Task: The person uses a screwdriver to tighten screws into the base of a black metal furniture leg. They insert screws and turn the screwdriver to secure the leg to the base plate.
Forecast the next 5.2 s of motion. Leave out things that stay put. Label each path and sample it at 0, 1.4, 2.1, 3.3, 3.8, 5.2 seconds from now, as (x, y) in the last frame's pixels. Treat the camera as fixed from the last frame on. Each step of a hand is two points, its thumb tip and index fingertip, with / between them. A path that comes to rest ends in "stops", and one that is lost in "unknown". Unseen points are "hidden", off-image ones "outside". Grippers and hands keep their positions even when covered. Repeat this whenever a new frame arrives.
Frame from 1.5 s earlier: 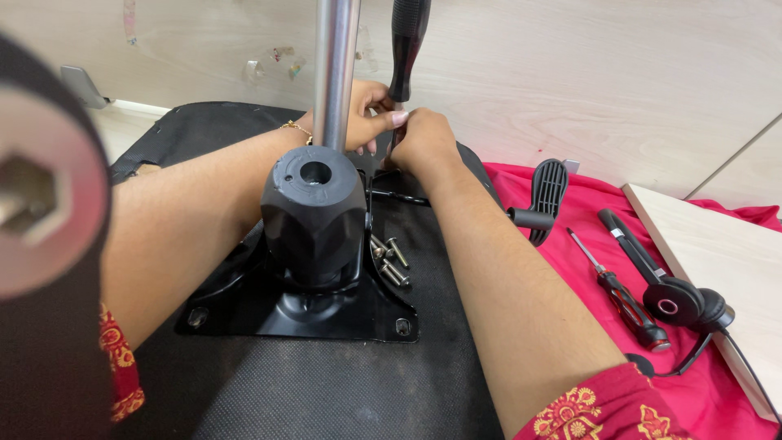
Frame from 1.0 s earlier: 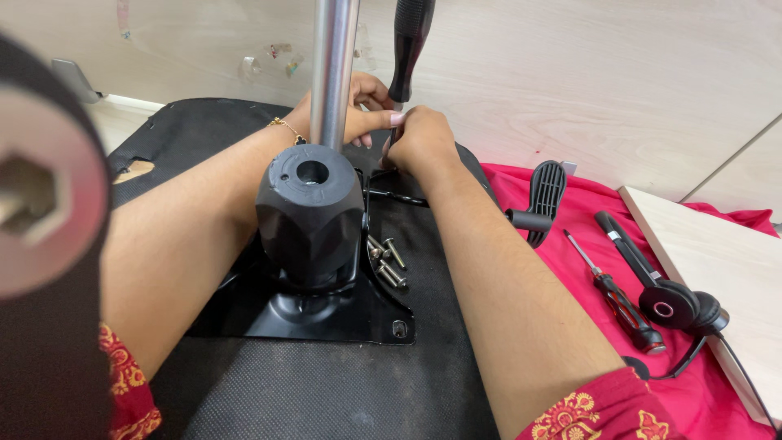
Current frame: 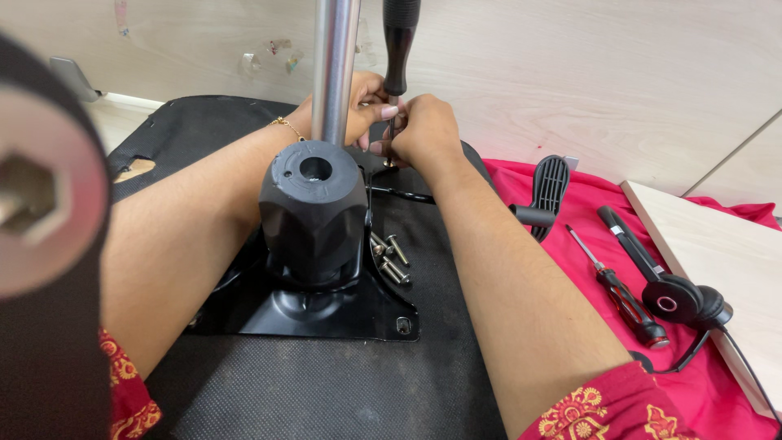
left hand: (397, 107)/(396, 106) (400, 99)/(393, 98) (400, 97)/(394, 73) (404, 99)/(416, 79) (412, 109)/(405, 92) (410, 98)/(406, 80)
right hand: (376, 148)/(394, 138) (384, 140)/(389, 134) (387, 126)/(386, 121) (379, 134)/(400, 130) (392, 132)/(400, 121) (385, 123)/(396, 125)

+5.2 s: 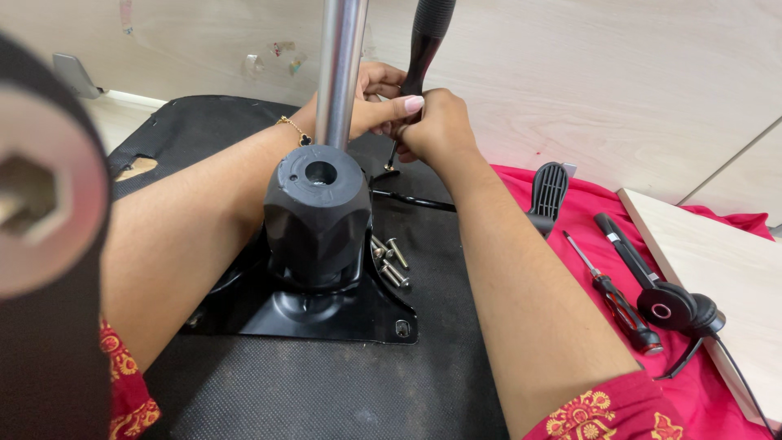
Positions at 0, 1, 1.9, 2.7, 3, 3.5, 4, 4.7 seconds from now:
black-handled screwdriver: (417, 73) (405, 74) (397, 75) (397, 81) (395, 81) (402, 81) (398, 79) (407, 82)
left hand: (415, 102)/(411, 84) (407, 91)/(397, 62) (406, 110)/(405, 75) (414, 107)/(405, 71) (410, 107)/(398, 81) (402, 107)/(397, 84) (401, 103)/(407, 97) (413, 119)/(414, 106)
right hand: (389, 126)/(400, 128) (391, 120)/(402, 127) (386, 134)/(395, 133) (383, 134)/(401, 137) (380, 134)/(398, 134) (387, 134)/(402, 135) (391, 143)/(400, 143) (386, 147)/(407, 144)

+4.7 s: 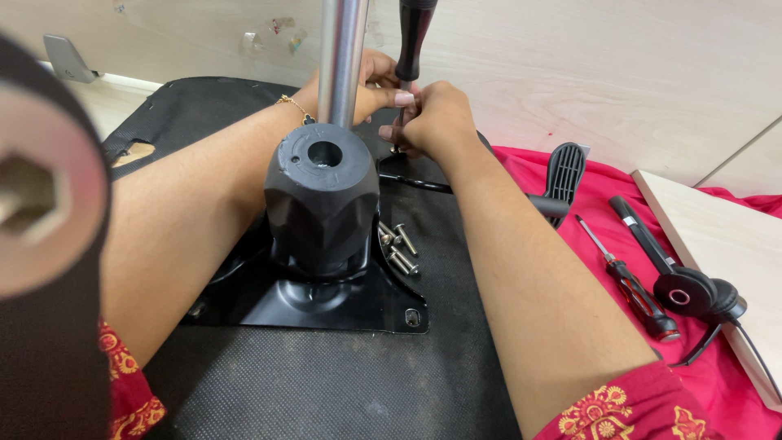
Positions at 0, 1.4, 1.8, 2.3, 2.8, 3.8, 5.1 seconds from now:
left hand: (416, 99)/(417, 85) (418, 86)/(406, 58) (406, 72)/(403, 47) (416, 74)/(411, 48) (416, 61)/(414, 59) (415, 62)/(403, 51) (419, 79)/(402, 49)
right hand: (387, 130)/(410, 126) (384, 117)/(402, 116) (393, 104)/(401, 94) (389, 107)/(397, 105) (385, 108)/(401, 107) (384, 108)/(411, 112) (393, 120)/(408, 120)

